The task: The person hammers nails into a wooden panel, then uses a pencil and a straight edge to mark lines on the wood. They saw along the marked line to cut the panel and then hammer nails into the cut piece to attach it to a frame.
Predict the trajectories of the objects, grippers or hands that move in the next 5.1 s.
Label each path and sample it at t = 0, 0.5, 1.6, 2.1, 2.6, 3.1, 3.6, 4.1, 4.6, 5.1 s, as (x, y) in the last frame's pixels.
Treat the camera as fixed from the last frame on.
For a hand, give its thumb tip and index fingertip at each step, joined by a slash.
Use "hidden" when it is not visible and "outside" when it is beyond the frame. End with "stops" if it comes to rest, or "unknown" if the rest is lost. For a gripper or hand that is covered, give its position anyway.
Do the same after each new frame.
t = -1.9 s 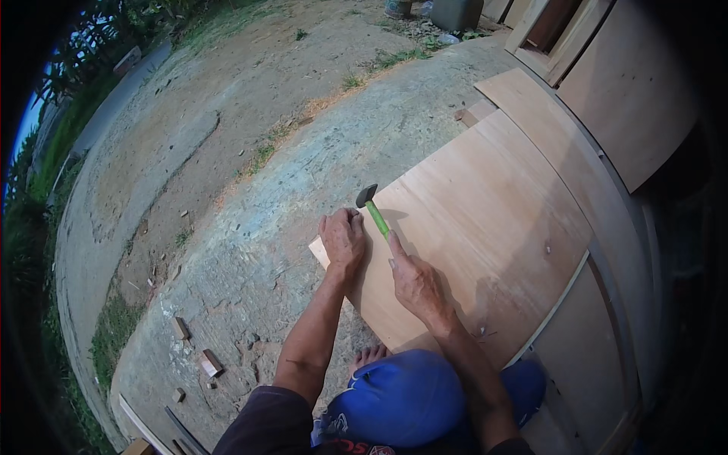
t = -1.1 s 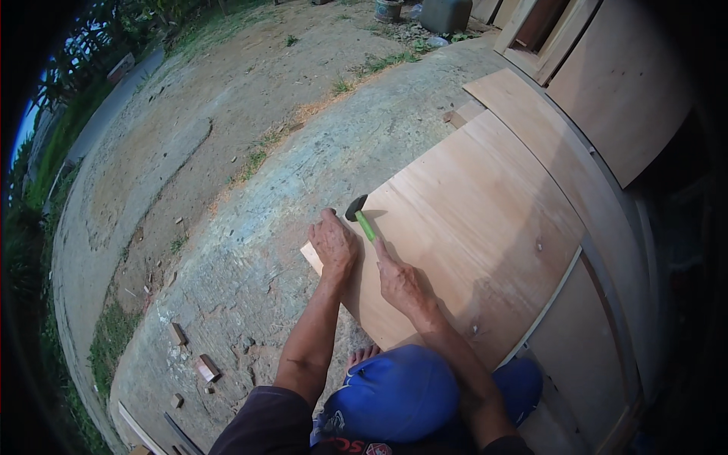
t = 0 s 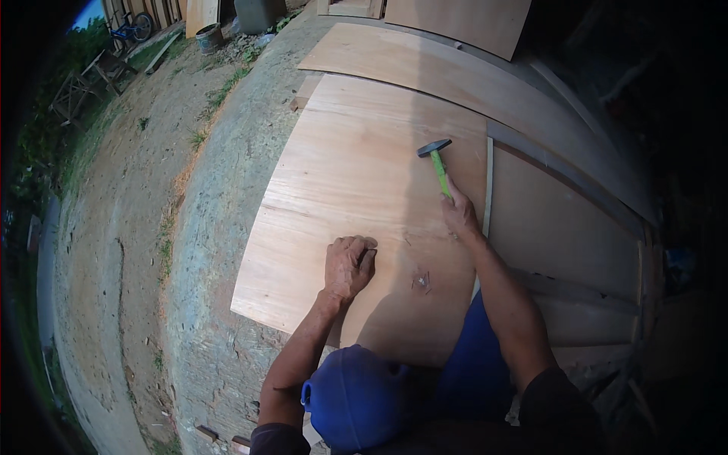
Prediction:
hammer with green handle: (439, 169) (433, 168) (435, 171) (435, 173) (334, 128) (305, 110) (300, 111) (304, 126) (299, 114) (402, 145)
small nail: (406, 241) hidden (398, 232) (288, 135) (297, 130) (298, 129) hidden hidden hidden hidden
left hand: (373, 253)/(373, 247) (397, 245)/(399, 240) (395, 251)/(399, 242) (291, 136)/(287, 136) (299, 129)/(297, 132) (301, 129)/(299, 132) (289, 137)/(279, 138) (292, 141)/(278, 139) (294, 139)/(279, 136) (384, 257)/(386, 251)
right hand: (444, 198)/(448, 175) (433, 197)/(439, 177) (434, 197)/(441, 179) (437, 202)/(441, 181) (352, 159)/(351, 132) (329, 150)/(325, 124) (320, 148)/(319, 119) (324, 167)/(321, 136) (331, 154)/(317, 127) (413, 176)/(412, 152)

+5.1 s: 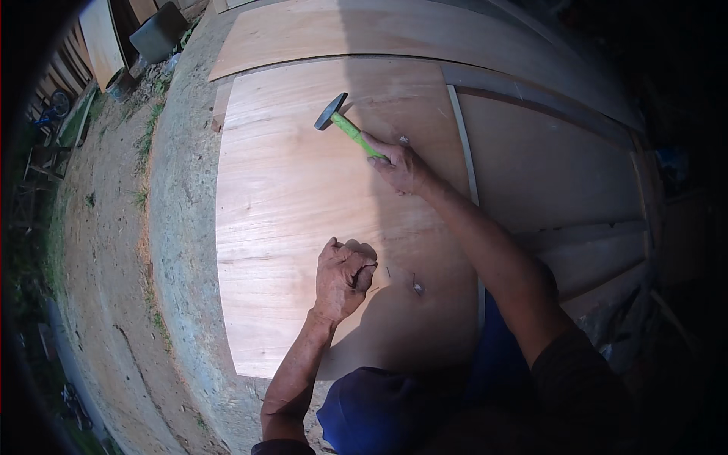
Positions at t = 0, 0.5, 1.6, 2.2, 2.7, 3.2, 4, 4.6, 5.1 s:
hammer with green handle: (350, 130) (355, 126) (251, 98) (228, 94) (214, 84) (247, 108) (363, 207) (362, 250) (362, 250)
small nail: (388, 272) hidden (235, 115) (237, 113) (237, 113) hidden hidden hidden hidden
left hand: (370, 269)/(370, 264) (388, 274)/(382, 263) (237, 113)/(235, 118) (231, 123)/(218, 128) (231, 125)/(216, 131) (245, 125)/(228, 125) (271, 168)/(251, 154) (237, 195)/(223, 181) (473, 256)/(483, 230)
right hand: (375, 162)/(365, 133) (376, 159)/(367, 132) (284, 128)/(273, 100) (265, 127)/(253, 103) (257, 125)/(244, 96) (292, 132)/(275, 109) (383, 246)/(382, 231) (578, 226)/(573, 214) (605, 262)/(611, 254)

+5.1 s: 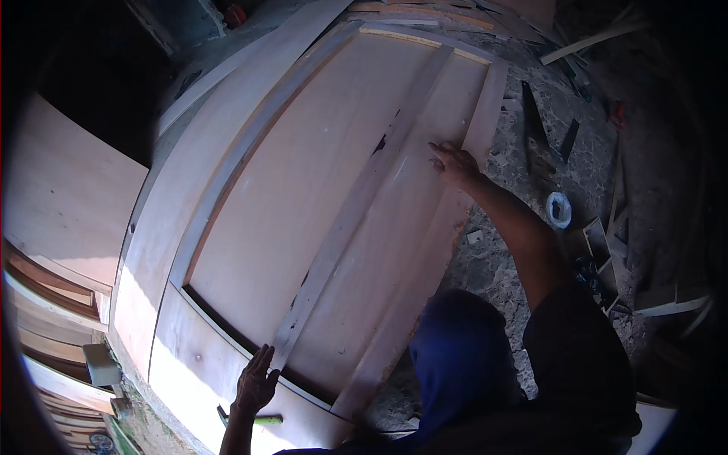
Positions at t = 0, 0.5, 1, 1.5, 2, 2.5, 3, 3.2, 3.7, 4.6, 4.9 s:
long narrow plywood sheet: (205, 142) (205, 142) (205, 142) (205, 142) (217, 177) (213, 171) (210, 166) (222, 177) (242, 159) (209, 136) (209, 131)
left hand: (278, 374)/(269, 350) (297, 374)/(290, 353) (257, 334)/(231, 335) (229, 321)/(210, 332) (233, 324)/(214, 337) (230, 322)/(213, 336) (228, 324)/(211, 339) (220, 332)/(210, 343) (173, 381)/(176, 363) (184, 350)/(194, 335) (190, 361)/(200, 348)
right hand: (433, 163)/(431, 146) (432, 177)/(431, 157) (444, 174)/(438, 156) (346, 146)/(349, 136) (200, 195)/(204, 195) (193, 189)/(195, 193) (179, 179)/(179, 179) (200, 194)/(202, 195) (194, 249)/(195, 252) (156, 256)/(165, 245) (125, 215)/(137, 209)

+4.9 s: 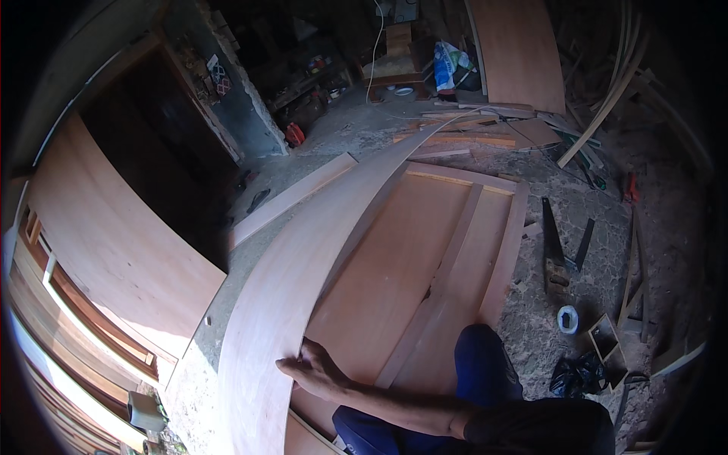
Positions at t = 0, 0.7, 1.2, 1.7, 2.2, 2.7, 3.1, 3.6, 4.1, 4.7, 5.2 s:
long narrow plywood sheet: (293, 267) (339, 272) (349, 307) (342, 309) (353, 297) (361, 308) (355, 309) (360, 307) (362, 293) (360, 309) (357, 318)
left hand: (274, 435)/(281, 427) (309, 405)/(310, 396) (358, 406)/(356, 400) (335, 452)/outside (352, 427)/(325, 440) (357, 427)/(328, 436) (361, 432)/(339, 436) (353, 431)/(341, 431) (345, 437)/(326, 434) (345, 434)/(326, 430) (361, 423)/(342, 419)
right hand: (282, 361)/(283, 355) (387, 268)/(384, 261) (381, 308)/(379, 310) (402, 254)/(398, 258) (429, 239)/(427, 243) (445, 253)/(445, 257) (448, 257)/(449, 259) (449, 257)/(449, 260) (431, 269)/(434, 267) (443, 269)/(446, 271) (445, 261)/(448, 261)

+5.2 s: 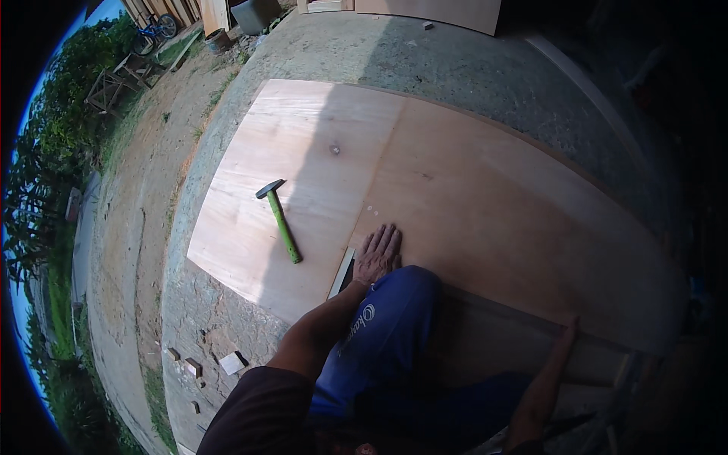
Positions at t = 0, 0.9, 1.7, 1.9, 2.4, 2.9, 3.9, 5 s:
long narrow plywood sheet: (535, 225) (616, 267) stops
left hand: (398, 256)/(397, 230) (386, 244)/(381, 216) (387, 221)/(390, 198) (384, 214)/(389, 191) (408, 221)/(418, 200) (414, 229)/(430, 214) (382, 220)/(388, 198) (603, 331)/(616, 320)
right hand: (579, 316)/(574, 315) (517, 408)/(509, 407) (399, 426)/(419, 426) (390, 422)/(415, 423) (388, 412)/(404, 414) (274, 363)/(283, 372) (512, 440)/(522, 438) (515, 450)/(527, 446)

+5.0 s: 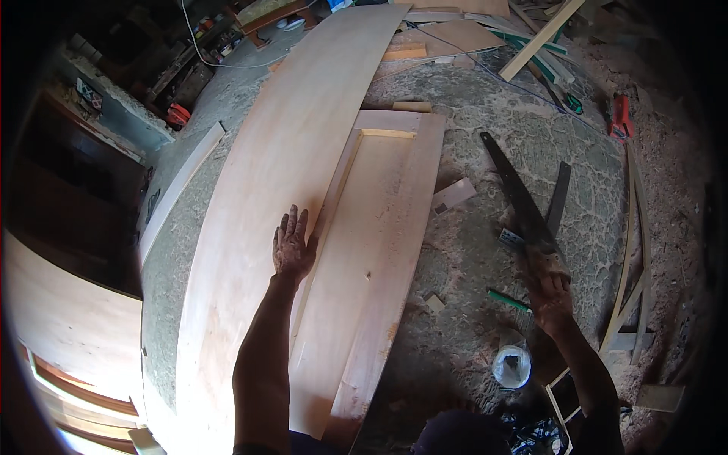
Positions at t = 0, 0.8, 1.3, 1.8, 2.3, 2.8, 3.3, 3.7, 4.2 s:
handsaw with wooden handle: (527, 214) (497, 150) stops
green carpenter's pencil: (508, 300) (423, 103) (399, 103) (390, 97) stops
right hand: (535, 298)/(528, 279) (405, 103)/(410, 107) (379, 97)/(379, 100) (374, 98)/(375, 104) (373, 104)/(377, 105) stops

